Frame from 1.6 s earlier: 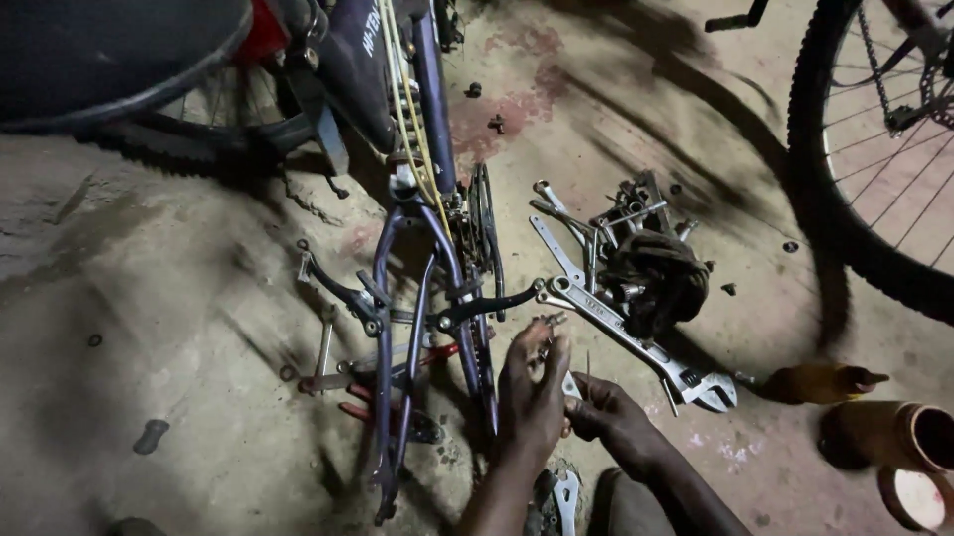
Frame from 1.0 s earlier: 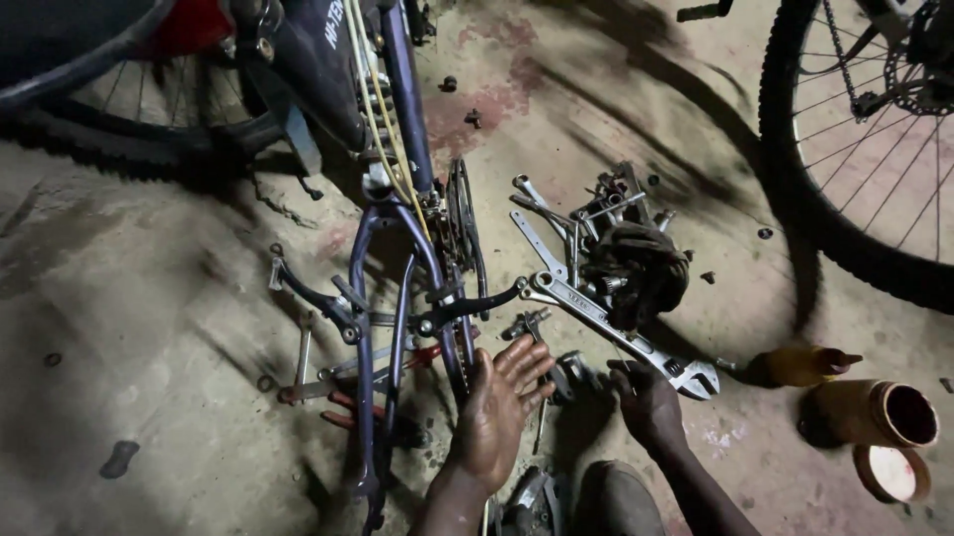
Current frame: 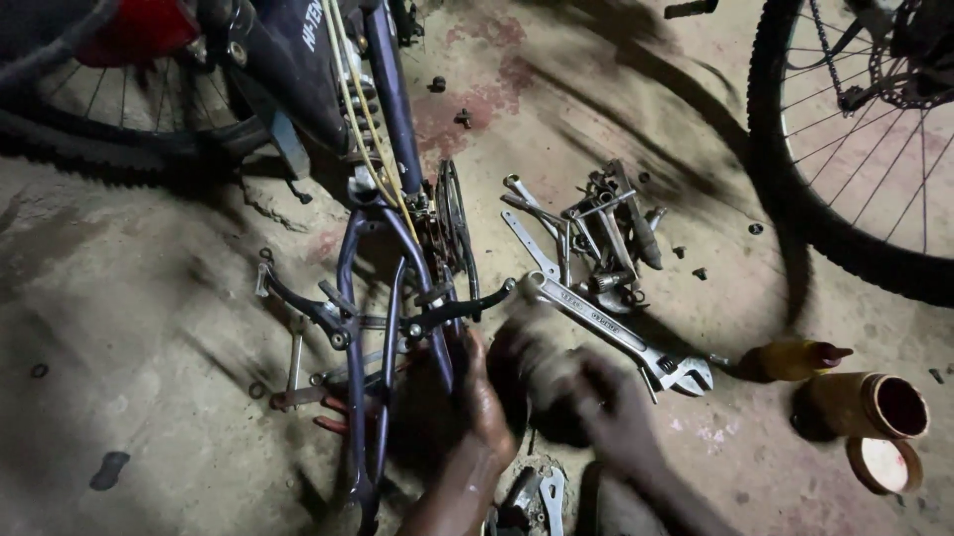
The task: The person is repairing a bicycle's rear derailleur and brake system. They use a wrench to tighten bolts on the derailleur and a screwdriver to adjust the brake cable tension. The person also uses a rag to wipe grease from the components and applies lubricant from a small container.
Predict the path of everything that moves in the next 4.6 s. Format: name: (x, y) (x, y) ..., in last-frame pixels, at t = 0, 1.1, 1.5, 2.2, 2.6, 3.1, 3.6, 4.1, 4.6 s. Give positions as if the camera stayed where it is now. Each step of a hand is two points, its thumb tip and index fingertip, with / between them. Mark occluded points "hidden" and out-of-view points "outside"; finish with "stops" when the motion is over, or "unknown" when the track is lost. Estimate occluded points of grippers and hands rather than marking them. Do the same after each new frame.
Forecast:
dirty greasy rag: (543, 357) (569, 324) (580, 326) stops
black V-brake arm: (303, 304) (303, 304) (303, 304) (286, 284) (321, 319) (323, 315) hidden hidden hidden
left hand: (479, 354)/(483, 330) (583, 395)/(576, 382) (449, 446)/(452, 435) (336, 342)/(360, 314) (347, 354)/(357, 317) (331, 343)/(358, 316) (360, 344)/(356, 322) (334, 339)/(354, 329) (337, 342)/(343, 337)
right hand: (570, 385)/(569, 361) (592, 361)/(580, 347) (565, 358)/(557, 354) (435, 375)/(440, 354) (421, 374)/(431, 341) (426, 371)/(432, 336) (418, 374)/(425, 343) (420, 370)/(414, 373) (420, 381)/(414, 385)

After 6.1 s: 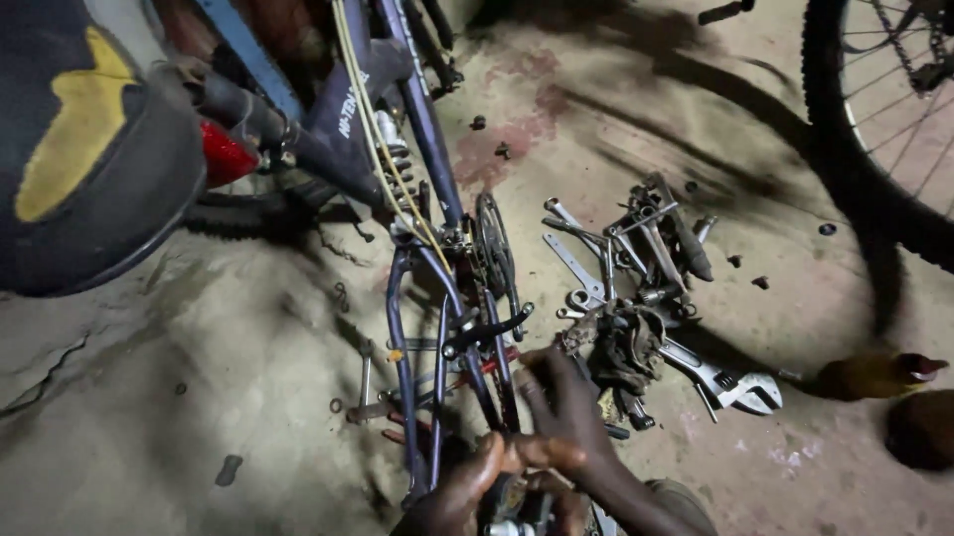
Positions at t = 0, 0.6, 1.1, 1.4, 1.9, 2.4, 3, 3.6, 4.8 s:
black V-brake arm: (510, 509) (495, 429) (492, 434) (493, 445) (522, 456) (536, 467) (534, 460) hidden (340, 422)
black-handled screwdriver: (591, 428) (591, 428) (591, 428) (591, 428) (591, 428) (591, 428) (594, 416) hidden (507, 469)
left hand: (490, 433)/(580, 475) (468, 351)/(528, 381) (467, 358)/(526, 383) (484, 371)/(531, 391) (503, 400)/(521, 399) (529, 405)/(541, 416) (533, 401)/(542, 416) (413, 390)/(434, 404) (270, 320)/(300, 341)
right hand: (514, 379)/(522, 367) (529, 459)/(519, 422) (520, 468)/(502, 414) (551, 439)/(528, 406) (653, 380)/(654, 384) (615, 420)/(625, 405) (636, 442)/(623, 421) (699, 390)/(695, 373) (496, 433)/(491, 396)

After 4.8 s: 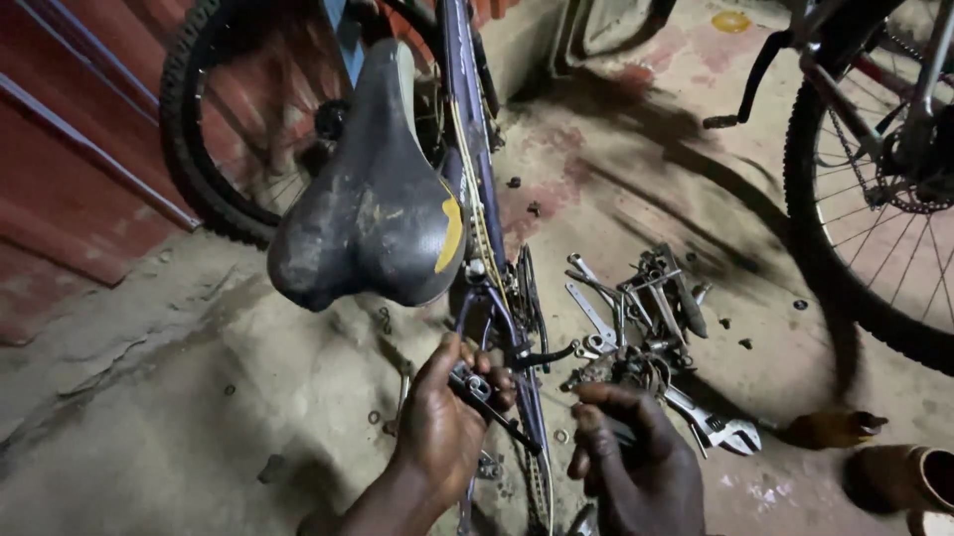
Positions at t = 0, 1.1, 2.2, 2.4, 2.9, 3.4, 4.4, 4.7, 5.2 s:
black V-brake arm: (489, 406) (495, 383) (470, 402) (466, 399) (472, 400) (474, 391) stops
black-handled screwdriver: (608, 426) hidden (534, 435) (530, 423) (542, 394) (516, 411) stops
left hand: (447, 342)/(466, 356) (472, 342)/(490, 345) (439, 349)/(449, 367) (430, 346)/(437, 359) (431, 334)/(445, 353) (427, 332)/(445, 352) (427, 327)/(452, 349) (430, 329)/(451, 351) (448, 337)/(457, 353)
right hand: (587, 416)/(580, 397) (525, 423)/(510, 406) (515, 437)/(515, 426) (532, 441)/(535, 422) (546, 414)/(554, 399) (527, 430)/(527, 422) (530, 430)/(531, 419) (534, 423)/(533, 416) (530, 434)/(531, 426)

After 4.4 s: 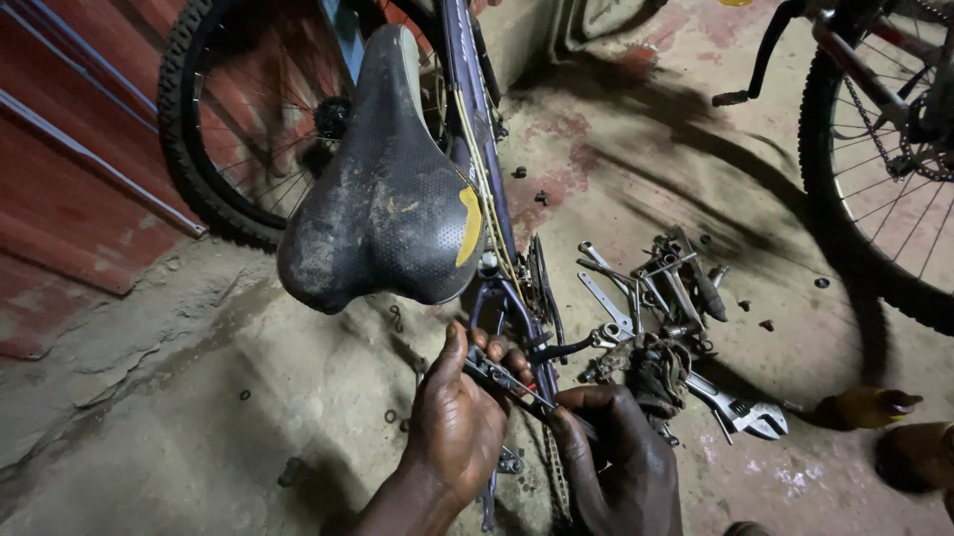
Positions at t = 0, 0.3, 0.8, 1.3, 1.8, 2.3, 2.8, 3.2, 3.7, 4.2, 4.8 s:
black V-brake arm: (501, 381) (501, 380) (507, 386) (506, 389) (507, 400) (508, 398) (502, 390) (520, 403) stops
black-handled screwdriver: (562, 412) (551, 408) (555, 412) (538, 417) (539, 421) (539, 422) (536, 426) (538, 421) (539, 417) stops
left hand: (447, 322)/(474, 345) (450, 324)/(474, 346) (470, 332)/(480, 348) (470, 331)/(482, 352) (470, 331)/(490, 360) (467, 332)/(495, 359) (471, 331)/(490, 363) (485, 344)/(506, 378) (483, 351)/(509, 380) stops
right hand: (559, 426)/(560, 414) (563, 418)/(561, 410) (560, 430)/(560, 422) (564, 421)/(536, 483) (550, 439)/(552, 478) (540, 437)/(558, 468) (558, 435)/(524, 446) (553, 424)/(547, 485) (556, 428)/(540, 447) (552, 431)/(549, 455) (550, 427)/(560, 444)

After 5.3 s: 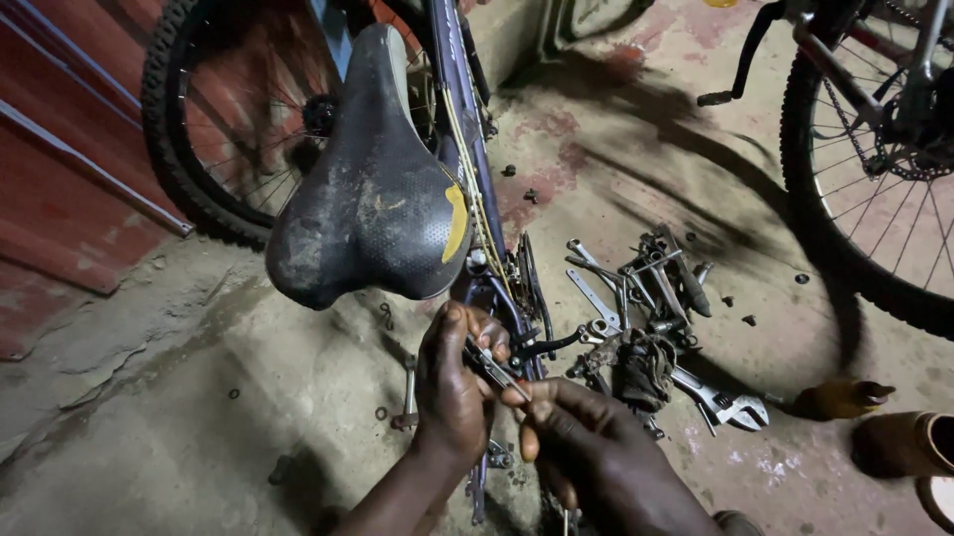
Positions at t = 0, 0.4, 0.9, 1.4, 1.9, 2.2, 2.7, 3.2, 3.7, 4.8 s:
black V-brake arm: (489, 368) (498, 372) (506, 389) (499, 377) (497, 375) (495, 382) (496, 378) (494, 377) (490, 370) (478, 365)
left hand: (451, 314)/(473, 344) (463, 316)/(481, 347) (465, 333)/(498, 362) (468, 330)/(484, 354) (459, 319)/(474, 347) (455, 329)/(484, 355) (457, 324)/(476, 350) (458, 316)/(477, 345) (451, 316)/(468, 340) (427, 307)/(443, 333)
right hand: (536, 408)/(506, 406) (547, 398)/(524, 432) (542, 413)/(533, 450) (536, 405)/(536, 400) (556, 378)/(526, 403) (537, 415)/(530, 455) (545, 392)/(538, 402) (536, 396)/(516, 436) (538, 396)/(526, 401) (544, 394)/(537, 390)

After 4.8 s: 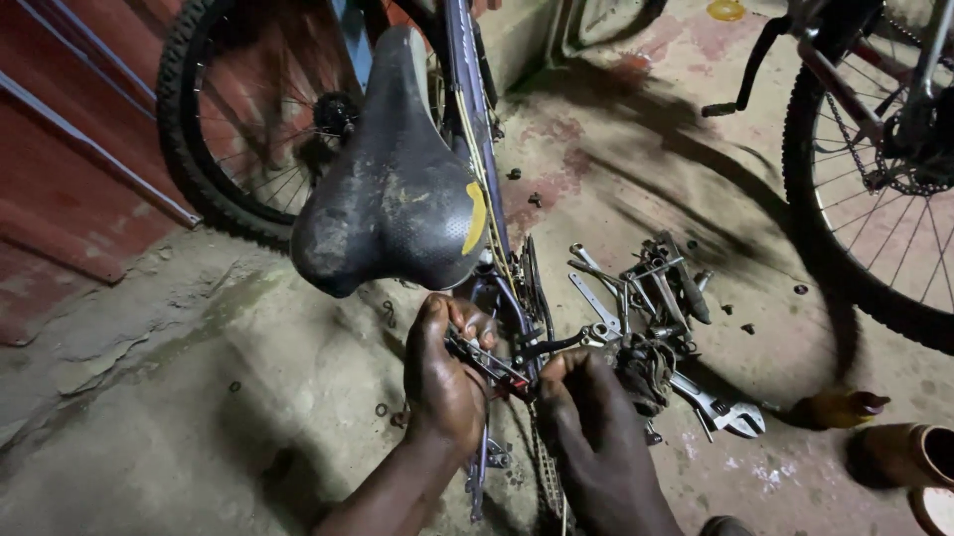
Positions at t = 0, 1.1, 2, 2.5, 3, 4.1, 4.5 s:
black-handled screwdriver: (526, 380) (514, 411) (509, 399) (511, 390) (517, 394) (511, 381) (522, 388)
left hand: (436, 303)/(451, 330) (445, 314)/(461, 316) (452, 305)/(462, 331) (456, 312)/(478, 341) (463, 314)/(478, 341) (454, 310)/(467, 333) (454, 304)/(471, 335)
right hand: (549, 393)/(542, 389) (528, 441)/(536, 419) (532, 407)/(502, 421) (530, 419)/(513, 401) (531, 409)/(512, 427) (523, 411)/(512, 393) (546, 393)/(516, 411)

